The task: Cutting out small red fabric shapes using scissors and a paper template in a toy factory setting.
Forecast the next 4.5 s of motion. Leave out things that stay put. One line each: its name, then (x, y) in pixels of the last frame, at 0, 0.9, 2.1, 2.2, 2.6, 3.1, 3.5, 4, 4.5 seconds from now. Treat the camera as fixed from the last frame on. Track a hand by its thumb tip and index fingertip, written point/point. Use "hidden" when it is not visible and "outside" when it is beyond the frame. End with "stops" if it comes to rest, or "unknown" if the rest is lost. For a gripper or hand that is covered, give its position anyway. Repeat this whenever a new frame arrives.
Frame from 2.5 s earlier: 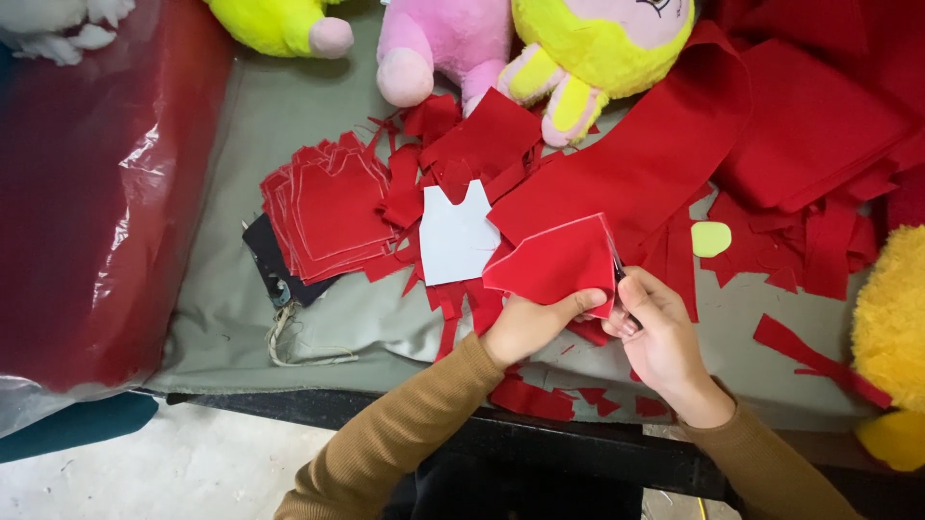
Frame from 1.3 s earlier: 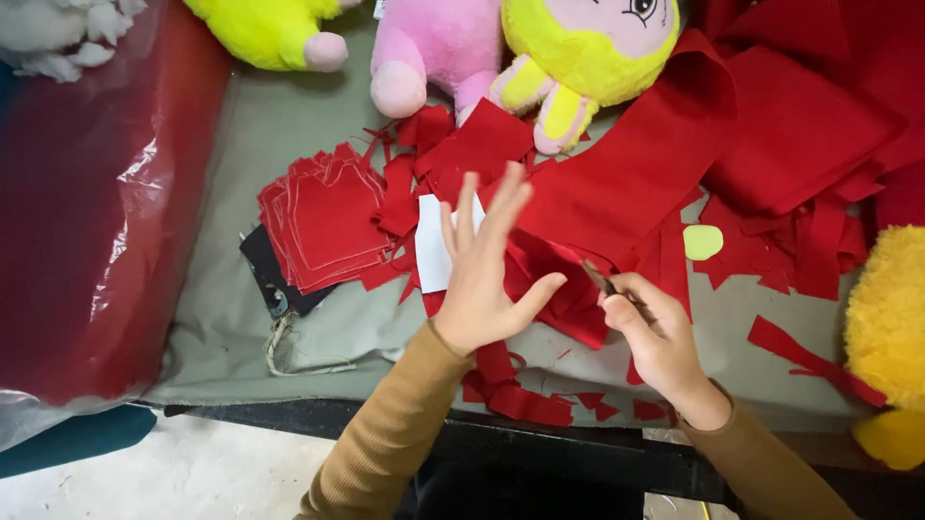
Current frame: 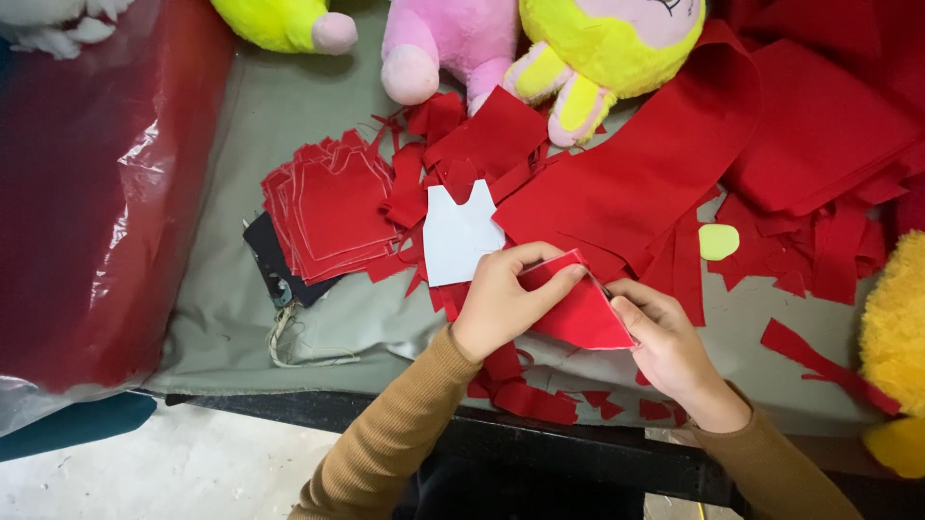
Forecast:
small black-handled snip scissors: (607, 292) (607, 290) (605, 289) (603, 288) (614, 276) (616, 282) (693, 261) (601, 284) (595, 284)
red vest-shaped fabric cutout: (578, 308) (579, 309) (582, 314) (582, 315) (577, 304) (562, 304) (558, 298) (558, 300) (559, 312)
left hand: (581, 269)/(580, 269) (582, 266)/(579, 270) (586, 277)/(589, 274) (587, 279)/(589, 274) (578, 264)/(585, 250) (559, 255)/(570, 260) (554, 249)/(568, 238) (566, 253)/(564, 246) (587, 276)/(586, 273)
right hand: (614, 301)/(592, 302) (614, 299)/(593, 306) (616, 302)/(599, 303) (616, 302)/(599, 304) (627, 288)/(600, 301) (626, 288)/(600, 304) (701, 263)/(667, 269) (614, 296)/(605, 323) (608, 293)/(596, 319)

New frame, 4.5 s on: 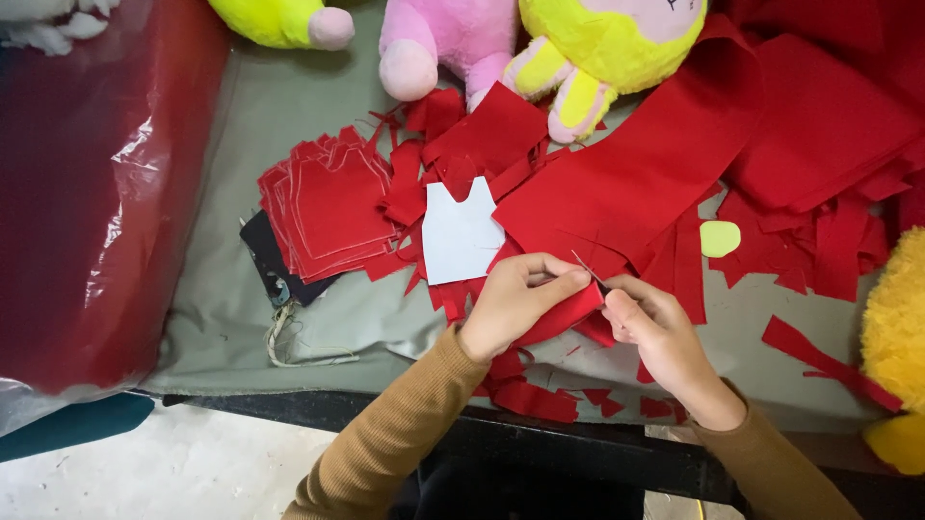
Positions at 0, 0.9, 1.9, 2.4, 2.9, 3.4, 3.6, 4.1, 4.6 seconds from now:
small black-handled snip scissors: (597, 282) (617, 262) (674, 259) (686, 260) (677, 272) (656, 301) (708, 274) (710, 272) (721, 269)
red vest-shaped fabric cutout: (561, 311) (563, 311) (594, 278) (599, 272) (595, 281) (587, 318) (603, 281) (604, 276) (566, 255)
left hand: (589, 274)/(588, 270) (588, 271)/(590, 269) (530, 237)/(566, 210) (544, 256)/(543, 206) (553, 243)/(555, 222) (587, 271)/(606, 262) (537, 234)/(560, 213) (538, 229)/(579, 228) (531, 221)/(550, 210)
right hand: (610, 291)/(597, 317) (628, 280)/(612, 297) (644, 264)/(649, 279) (661, 263)/(665, 282) (649, 273)/(650, 280) (612, 287)/(618, 283) (659, 266)/(650, 271) (656, 262)/(657, 273) (675, 254)/(664, 275)

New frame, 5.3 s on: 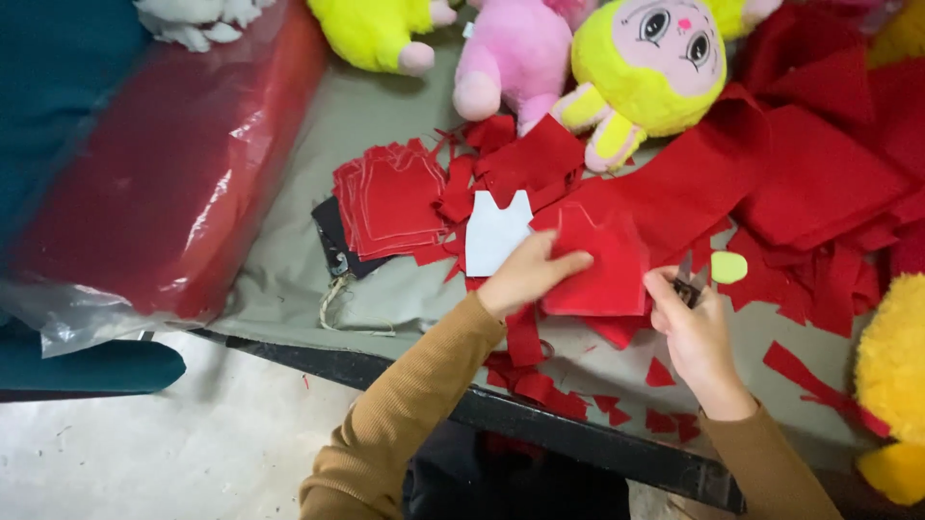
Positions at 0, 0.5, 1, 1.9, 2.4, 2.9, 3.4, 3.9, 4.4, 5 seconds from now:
small black-handled snip scissors: (688, 286) (676, 282) (674, 283) (626, 312) (691, 300) (671, 307) (654, 293) (728, 269) (666, 286) (748, 223)
red vest-shaped fabric cutout: (594, 264) (391, 189) (406, 186) stops
long red fabric strip: (673, 188) (673, 188) (673, 188) (673, 188) (685, 194) (680, 184) (677, 192) (686, 189) (691, 178) (676, 192)
left hand: (595, 252)/(591, 247) (377, 178)/(358, 172) (400, 183)/(353, 154) (549, 223)/(533, 177) (578, 262)/(553, 267) (554, 237)/(541, 238) (566, 257)/(551, 252) (569, 276)/(560, 252) (610, 352)/(623, 301) (584, 311)/(600, 303)
right hand: (647, 275)/(649, 278) (647, 280)/(632, 283) (645, 280)/(630, 284) (592, 321)/(622, 296) (671, 310)/(673, 309) (636, 314)/(654, 321) (639, 297)/(651, 283) (705, 252)/(711, 241) (670, 287)/(666, 273) (739, 212)/(754, 208)

